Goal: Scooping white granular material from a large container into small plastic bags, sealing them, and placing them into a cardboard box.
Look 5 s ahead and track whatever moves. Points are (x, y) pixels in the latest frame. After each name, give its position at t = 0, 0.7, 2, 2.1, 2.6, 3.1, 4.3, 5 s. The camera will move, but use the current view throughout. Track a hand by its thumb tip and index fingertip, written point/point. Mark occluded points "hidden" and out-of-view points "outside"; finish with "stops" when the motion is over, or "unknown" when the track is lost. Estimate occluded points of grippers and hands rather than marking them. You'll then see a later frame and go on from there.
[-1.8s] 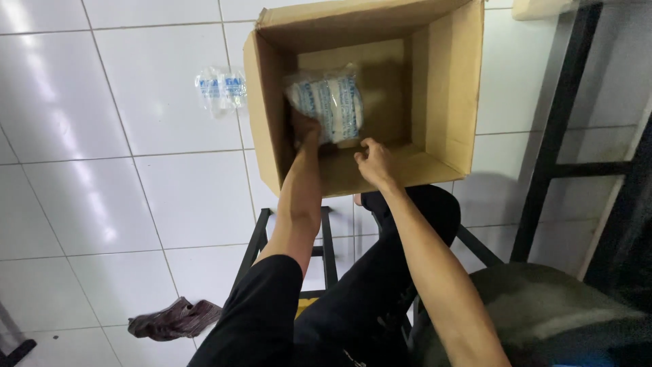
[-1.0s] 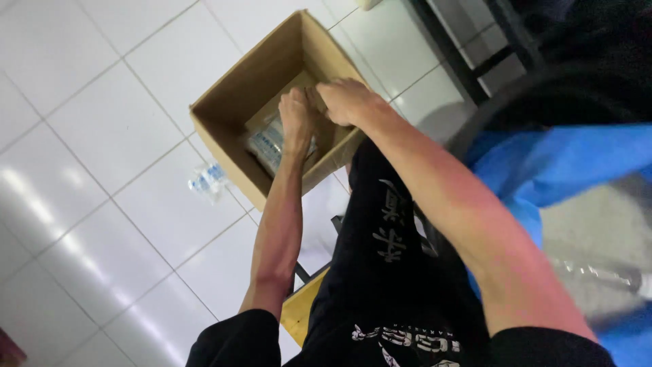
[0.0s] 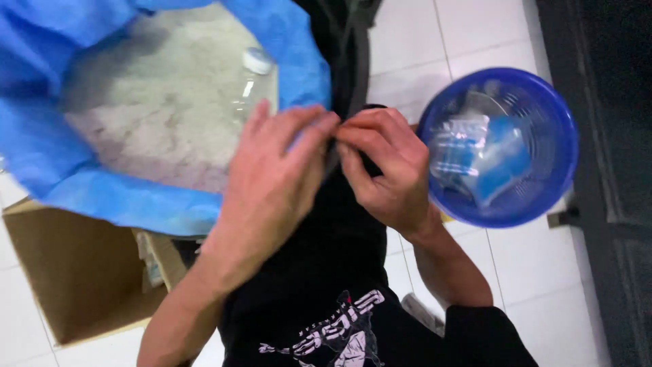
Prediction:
clear zip bag with blue lettering: (479, 158) (517, 153) (551, 161) (550, 160) (535, 151) (534, 151) (536, 157) (580, 162)
left hand: (320, 147)/(332, 110) (462, 144)/(474, 128) (521, 194)/(509, 184) (518, 194)/(507, 182) (492, 183)/(489, 183) (494, 187)/(502, 181) (492, 180)/(502, 171) (565, 204)/(589, 197)
right hand: (344, 139)/(339, 138) (471, 164)/(477, 172) (532, 178)/(517, 177) (528, 180)/(516, 181) (510, 177)/(504, 181) (506, 178)/(498, 186) (504, 192)/(504, 209) (563, 184)/(562, 181)

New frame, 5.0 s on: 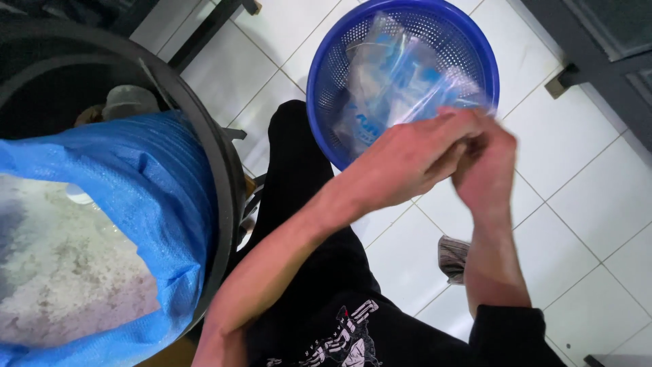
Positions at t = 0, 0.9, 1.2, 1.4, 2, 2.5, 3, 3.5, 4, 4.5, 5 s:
clear zip bag with blue lettering: (438, 102) outside outside outside outside outside outside outside outside outside outside
clear cut-bottle scoop: (80, 202) (80, 202) (80, 202) (80, 202) (80, 202) (80, 202) (80, 202) (80, 202) (80, 202) (104, 223) (131, 194)
left hand: (450, 153)/(466, 137) outside outside outside (37, 357)/outside outside outside outside outside outside outside
right hand: (450, 121)/(444, 121) (88, 271)/outside (58, 268)/outside (5, 273)/outside outside (33, 298)/(34, 300) (47, 366)/outside outside outside (75, 248)/(39, 231) (104, 191)/(86, 191)

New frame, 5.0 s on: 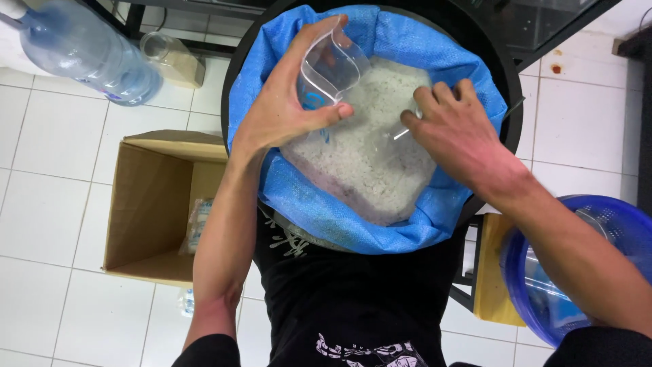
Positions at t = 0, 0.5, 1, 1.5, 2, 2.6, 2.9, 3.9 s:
clear zip bag with blue lettering: (329, 82) (331, 85) (344, 106) (317, 65) (308, 63) (324, 40) (313, 38) (361, 125)
clear cut-bottle scoop: (405, 138) (404, 136) (407, 130) (397, 128) (366, 115) (312, 136) (324, 148) (429, 123)
left hand: (354, 107)/(343, 22) (355, 107)/(347, 26) (365, 140)/(372, 58) (343, 99)/outside (330, 95)/outside (352, 66)/outside (341, 63)/outside (372, 160)/(382, 87)
right hand: (427, 128)/(416, 115) (397, 160)/(410, 153) (386, 167)/(407, 163) (409, 146)/(398, 128) (392, 125)/(384, 92) (310, 160)/(313, 131) (346, 171)/(353, 149) (456, 159)/(459, 121)

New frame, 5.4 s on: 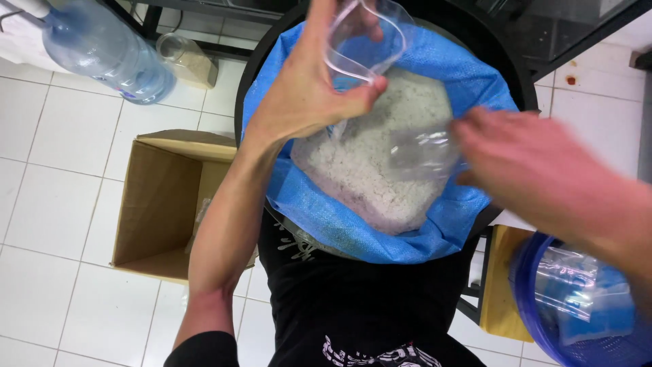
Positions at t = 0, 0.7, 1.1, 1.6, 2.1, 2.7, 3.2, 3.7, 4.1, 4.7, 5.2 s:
clear zip bag with blue lettering: (362, 59) (384, 76) (376, 73) (370, 70) (363, 85) (407, 112) (413, 123) (409, 113) (399, 94) (339, 105) (331, 123)
clear cut-bottle scoop: (433, 151) (331, 171) (346, 169) (359, 172) (420, 166) (517, 105) (480, 109) (453, 91) (487, 64) (432, 137) (404, 101)
left hand: (382, 84)/(374, 4) (397, 109)/(402, 22) (390, 109)/(392, 23) (386, 110)/(389, 23) (385, 122)/(386, 28) (414, 149)/(438, 57) (421, 147)/(444, 77) (426, 141)/(434, 58) (409, 128)/(407, 55) (357, 123)/(351, 60) (344, 150)/(340, 79)
right hand: (464, 188)/(456, 128) (343, 189)/(343, 170) (362, 187)/(360, 168) (377, 195)/(378, 166) (442, 198)/(442, 155) (527, 153)/(549, 87) (507, 141)/(528, 76) (499, 114)/(508, 39) (529, 94)/(546, 6) (444, 161)/(476, 146) (410, 95)/(414, 88)

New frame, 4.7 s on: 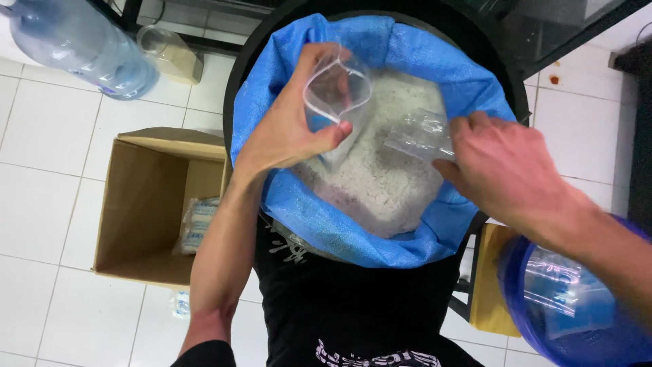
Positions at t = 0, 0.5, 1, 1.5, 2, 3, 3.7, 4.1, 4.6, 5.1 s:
clear zip bag with blue lettering: (334, 107) (326, 126) (321, 118) (368, 130) (385, 144) (395, 154) (387, 130) (323, 108) (317, 128) (326, 121)
clear cut-bottle scoop: (426, 138) (398, 101) (377, 100) (442, 124) (489, 131) (456, 144) (481, 114) (467, 101) (377, 113) (370, 102)
left hand: (353, 126)/(347, 60) (340, 154)/(335, 80) (331, 139)/(326, 70) (375, 168)/(381, 85) (390, 178)/(403, 97) (407, 183)/(422, 104) (392, 163)/(397, 81) (331, 112)/(314, 38) (325, 145)/(305, 65) (336, 140)/(310, 58)
right hand: (438, 162)/(470, 147) (404, 95)/(407, 87) (381, 127)/(400, 112) (452, 163)/(469, 127) (503, 179)/(521, 109) (473, 175)/(490, 108) (484, 148)/(507, 69) (459, 136)/(504, 100) (388, 127)/(392, 111) (376, 129)/(395, 111)

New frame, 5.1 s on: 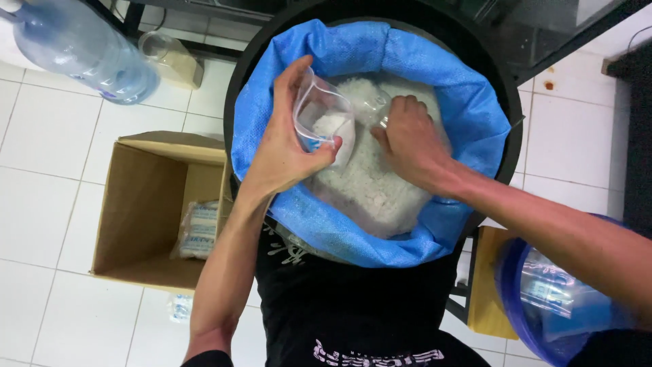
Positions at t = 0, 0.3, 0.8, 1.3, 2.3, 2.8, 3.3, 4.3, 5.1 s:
clear zip bag with blue lettering: (326, 120) (327, 114) (379, 123) (379, 129) (372, 126) (321, 147) (321, 144) (377, 128) (387, 136)
clear cut-bottle scoop: (369, 104) (403, 110) (481, 108) (450, 110) (438, 100) (399, 107) (357, 96) (471, 113) (425, 113)
left hand: (335, 139)/(310, 59) (340, 133)/(333, 65) (383, 154)/(386, 76) (391, 160)/(391, 77) (377, 157)/(370, 94) (336, 175)/(310, 102) (343, 172)/(317, 98) (386, 163)/(377, 89) (396, 163)/(392, 92)
right hand: (375, 130)/(393, 113) (411, 146)/(430, 125) (497, 156)/(520, 103) (476, 138)/(494, 77) (479, 136)/(492, 37) (412, 126)/(421, 115) (363, 119)/(375, 102) (494, 160)/(519, 99) (469, 124)/(453, 61)

